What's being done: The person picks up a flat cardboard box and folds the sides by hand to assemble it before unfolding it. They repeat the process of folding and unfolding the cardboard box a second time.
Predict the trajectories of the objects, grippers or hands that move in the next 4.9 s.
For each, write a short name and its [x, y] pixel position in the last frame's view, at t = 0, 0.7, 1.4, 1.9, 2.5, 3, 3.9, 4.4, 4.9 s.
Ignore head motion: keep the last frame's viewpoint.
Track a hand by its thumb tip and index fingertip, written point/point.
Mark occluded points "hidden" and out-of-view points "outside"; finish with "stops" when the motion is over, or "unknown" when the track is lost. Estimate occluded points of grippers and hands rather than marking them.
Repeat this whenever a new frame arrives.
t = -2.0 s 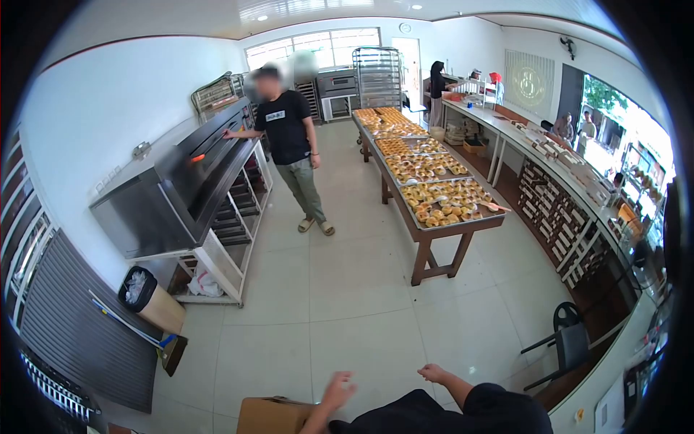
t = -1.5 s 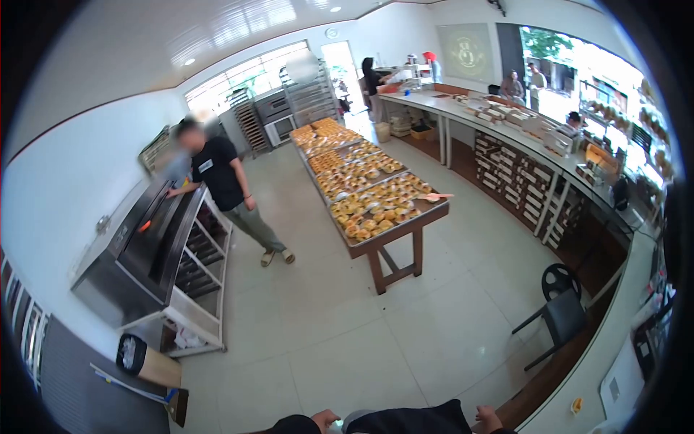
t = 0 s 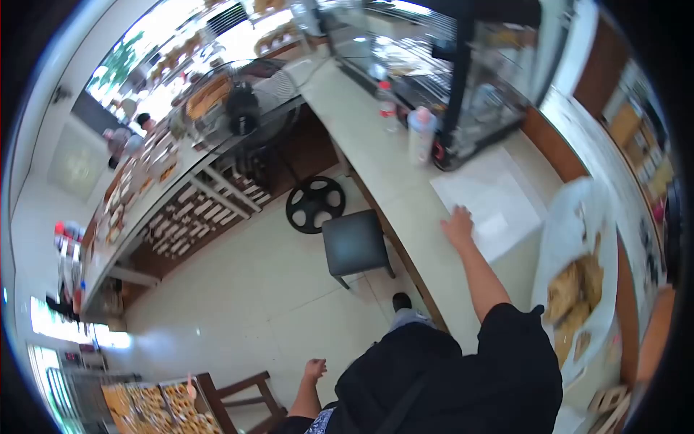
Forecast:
maroon and cream cardboard pastry box: [488, 203] [413, 193] [253, 410] [236, 433] [187, 394] [212, 374] [234, 315] [200, 332] [168, 340]
left hand: [324, 359]/[324, 362] [325, 296]/[324, 297] [235, 377]/[226, 370] [230, 409]/[222, 405] [211, 425]/[214, 420] [237, 397]/[239, 400] [224, 371]/[222, 366] [189, 375]/[187, 371] [161, 373]/[157, 372]
right hand: [445, 222]/[453, 217] [399, 214]/[412, 201] [219, 355]/[228, 353] [214, 390]/[218, 390] [191, 404]/[184, 402] [235, 389]/[231, 389] [222, 359]/[224, 359] [188, 369]/[189, 368] [161, 367]/[161, 368]

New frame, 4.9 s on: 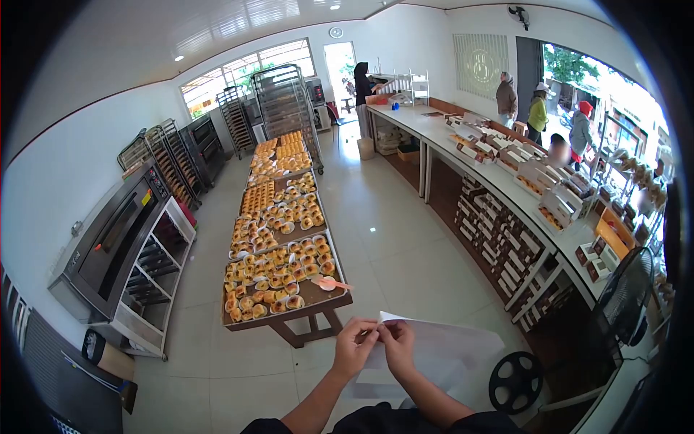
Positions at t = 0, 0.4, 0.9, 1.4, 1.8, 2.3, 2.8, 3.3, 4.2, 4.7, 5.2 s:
maroon and cream cardboard pastry box: [427, 354] [400, 284] [485, 260] [476, 247] [481, 255] [497, 276] [466, 306] [449, 320] [346, 393] [375, 409] [415, 397]
left hand: [377, 335]/[377, 327] [386, 306]/[384, 293] [443, 261]/[442, 260] [460, 253]/[459, 250] [460, 256]/[458, 257] [466, 271]/[464, 270] [435, 313]/[433, 313] [427, 334]/[425, 335] [398, 394]/[352, 408] [439, 391]/[407, 406] [444, 404]/[431, 417]
right hand: [382, 327]/[381, 325] [395, 298]/[391, 295] [445, 271]/[439, 275] [463, 263]/[457, 260] [462, 265]/[456, 263] [468, 270]/[465, 271] [439, 309]/[439, 310] [424, 332]/[420, 334] [368, 374]/[355, 396] [394, 398]/[389, 403] [429, 398]/[422, 408]

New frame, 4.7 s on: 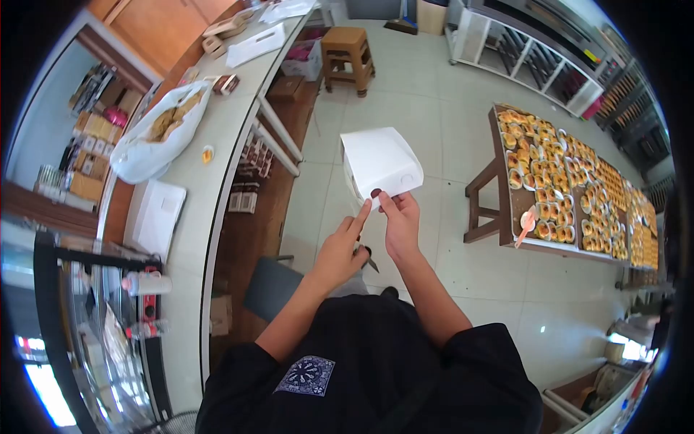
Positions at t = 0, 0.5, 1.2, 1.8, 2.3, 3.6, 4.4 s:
maroon and cream cardboard pastry box: [380, 165] [373, 193] [372, 189] [380, 184] [368, 198] [346, 192] [322, 193]
left hand: [363, 251]/[366, 201] [342, 219]/[335, 197] [354, 235]/[339, 224] [327, 228]/[323, 230] [323, 226]/[322, 223] [269, 214]/[267, 203] [287, 225]/[266, 194]
right hand: [383, 193]/[380, 185] [361, 211]/[353, 201] [366, 195]/[357, 191] [373, 182]/[364, 177] [327, 218]/[321, 227] [276, 207]/[278, 210] [324, 209]/[322, 205]

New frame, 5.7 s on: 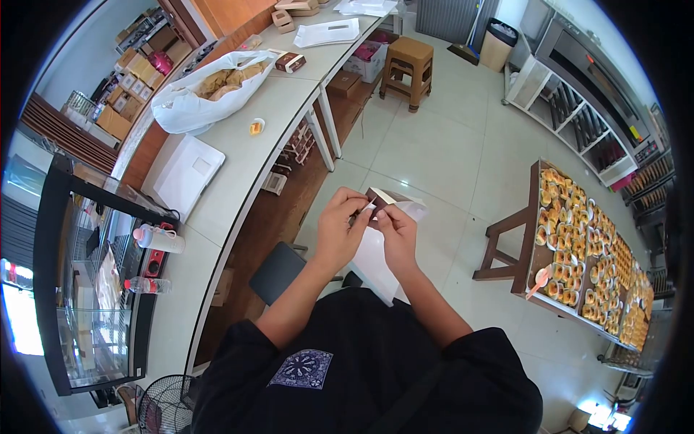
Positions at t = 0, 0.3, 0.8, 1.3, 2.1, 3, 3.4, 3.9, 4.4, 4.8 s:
maroon and cream cardboard pastry box: [377, 241] [378, 252] [398, 258] [392, 261] [403, 270] [385, 273] [389, 287] [391, 276] [371, 246] [364, 256]
left hand: [367, 210]/[367, 205] [362, 212]/[364, 209] [361, 219]/[363, 217] [360, 224]/[360, 219] [362, 240]/[362, 237] [356, 246]/[355, 242] [353, 245]/[352, 243] [360, 255]/[352, 243] [355, 255]/[362, 231] [364, 272]/[362, 239]
right hand: [380, 211]/[372, 212] [376, 215]/[370, 215] [371, 222]/[369, 219] [373, 231]/[370, 227] [372, 244]/[370, 241] [366, 248]/[366, 246] [358, 247]/[361, 243] [361, 246]/[358, 242] [366, 239]/[360, 230] [346, 261]/[343, 239]

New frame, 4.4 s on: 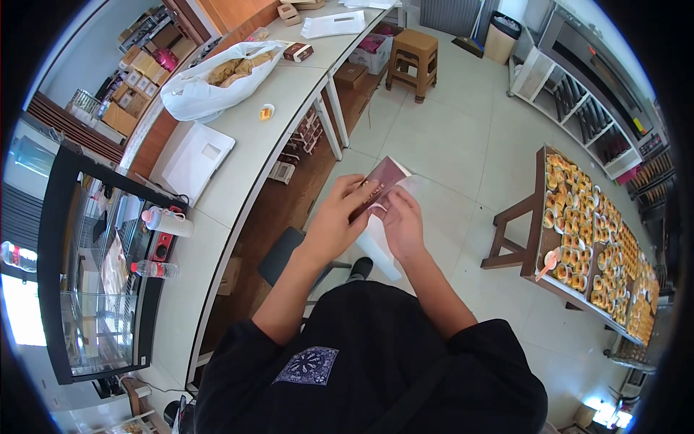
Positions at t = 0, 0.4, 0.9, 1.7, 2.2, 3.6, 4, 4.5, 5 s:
maroon and cream cardboard pastry box: [385, 206] [377, 215] [397, 203] [398, 204] [406, 206] [390, 213] [402, 219] [419, 230] [423, 216]
left hand: [369, 214]/[376, 189] [379, 230]/[377, 197] [348, 206]/[355, 197] [361, 199]/[360, 193] [357, 200]/[360, 192] [344, 196]/[346, 191] [350, 204]/[351, 191] [352, 208]/[350, 208] [351, 224]/[349, 220]
right hand: [380, 201]/[374, 192] [360, 223]/[357, 203] [393, 189]/[390, 185] [370, 200]/[374, 186] [369, 197]/[374, 185] [353, 205]/[349, 200] [357, 196]/[355, 196] [357, 206]/[357, 206] [422, 212]/[415, 208]

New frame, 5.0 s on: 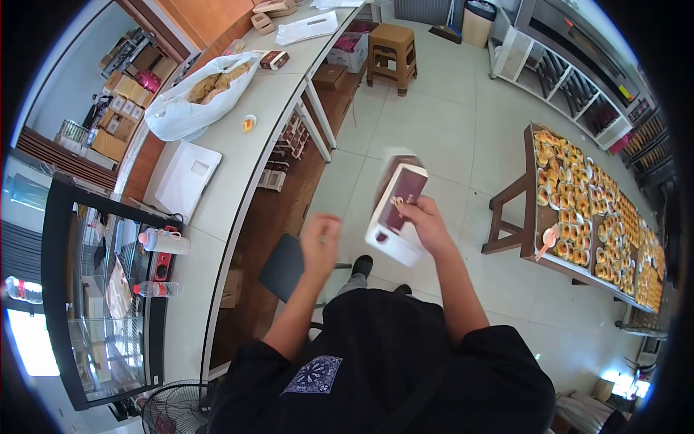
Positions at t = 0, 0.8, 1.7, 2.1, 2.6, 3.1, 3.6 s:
maroon and cream cardboard pastry box: [399, 208] [372, 262] [278, 172] [285, 105] [279, 69] [247, 67] [246, 63]
left hand: [335, 224]/[333, 220] [339, 261]/[327, 257] [290, 191]/[293, 184] [286, 134]/[287, 132] [244, 135]/[238, 137] [212, 171]/[211, 171] [207, 165]/[205, 168]
right hand: [404, 204]/[396, 201] [422, 242]/[437, 233] [333, 152]/[333, 148] [316, 102]/[314, 97] [304, 77]/[309, 81] [270, 87]/[271, 84] [212, 164]/[211, 162]

